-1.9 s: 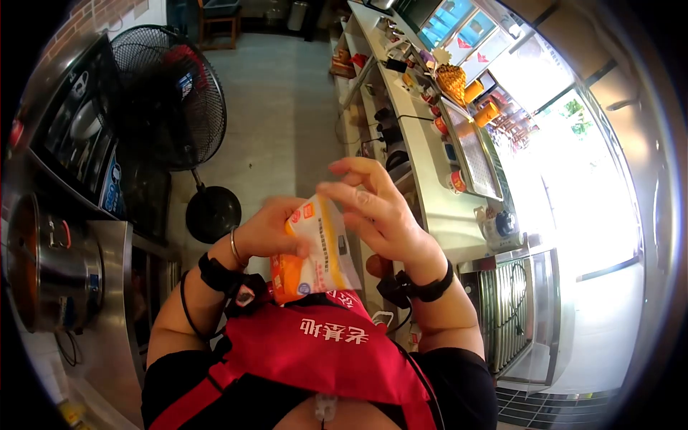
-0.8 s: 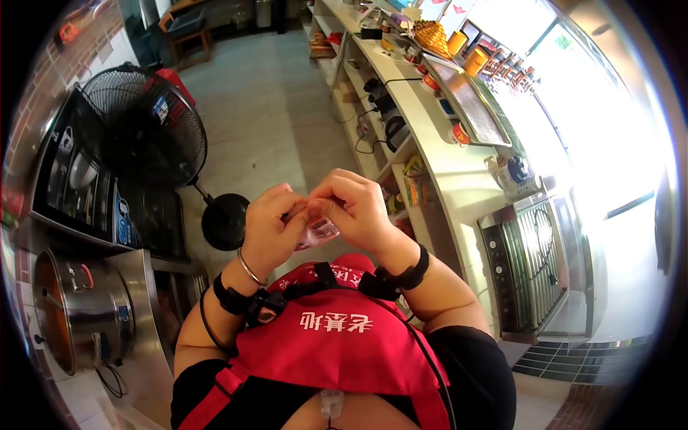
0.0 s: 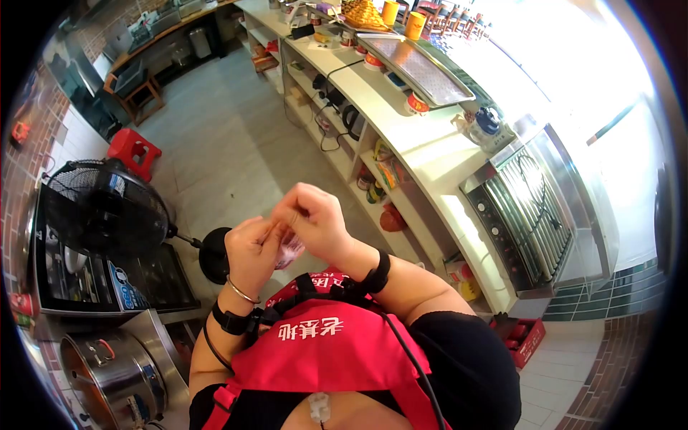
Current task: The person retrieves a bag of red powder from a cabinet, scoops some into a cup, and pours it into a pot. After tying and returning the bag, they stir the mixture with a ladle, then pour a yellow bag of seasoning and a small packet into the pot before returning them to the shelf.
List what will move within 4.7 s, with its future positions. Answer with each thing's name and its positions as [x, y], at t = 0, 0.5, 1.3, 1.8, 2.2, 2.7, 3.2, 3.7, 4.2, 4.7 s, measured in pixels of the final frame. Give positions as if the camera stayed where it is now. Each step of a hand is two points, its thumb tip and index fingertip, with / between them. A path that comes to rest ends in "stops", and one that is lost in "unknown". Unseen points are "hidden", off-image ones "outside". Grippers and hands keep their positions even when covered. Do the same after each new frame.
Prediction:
small white and orange seasoning packet: [288, 249] [298, 231] [178, 326] outside outside hidden hidden hidden hidden hidden
left hand: [281, 225]/[281, 221] [293, 214]/[289, 203] [186, 371]/[126, 355] outside outside unknown
right hand: [276, 211]/[281, 210] [328, 167]/[321, 166] [197, 331]/[183, 318] outside [128, 386]/[129, 382] [102, 362]/[104, 359] [108, 349]/[109, 345] [110, 355]/[111, 350] [112, 351]/[114, 346] [115, 352]/[116, 347]

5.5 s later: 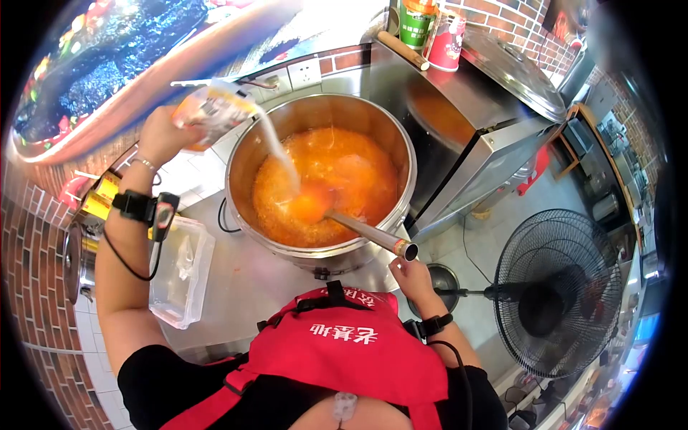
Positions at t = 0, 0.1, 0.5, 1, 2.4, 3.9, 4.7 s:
small white and orange seasoning packet: [213, 113] [229, 96] [236, 85] [206, 121] [193, 200] outside [500, 429]
left hand: [201, 130]/[197, 118] [218, 113]/[213, 103] [225, 103]/[214, 95] [197, 136]/[193, 126] [211, 209]/[208, 175] [459, 428]/[462, 418] [436, 415]/[435, 411]
right hand: [393, 265]/[398, 264] [395, 265]/[400, 265] [406, 276]/[408, 276] [396, 276]/[398, 275] [379, 333]/[380, 329] outside [504, 427]/[502, 429]

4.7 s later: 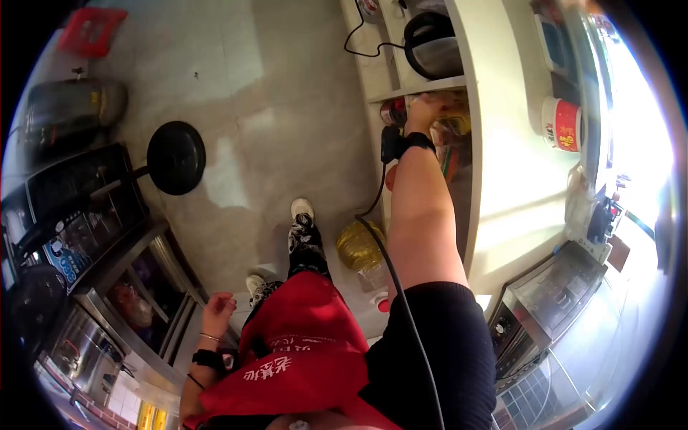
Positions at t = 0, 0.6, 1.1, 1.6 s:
small white and orange seasoning packet: [421, 103] [428, 107] [439, 136] [439, 136]
left hand: [232, 298]/[229, 294] [232, 299]/[231, 296] [244, 290]/[242, 285] [242, 301]/[241, 297]
right hand: [426, 90]/[431, 93] [431, 92]/[436, 94] [388, 148]/[383, 147] [398, 217]/[396, 206]

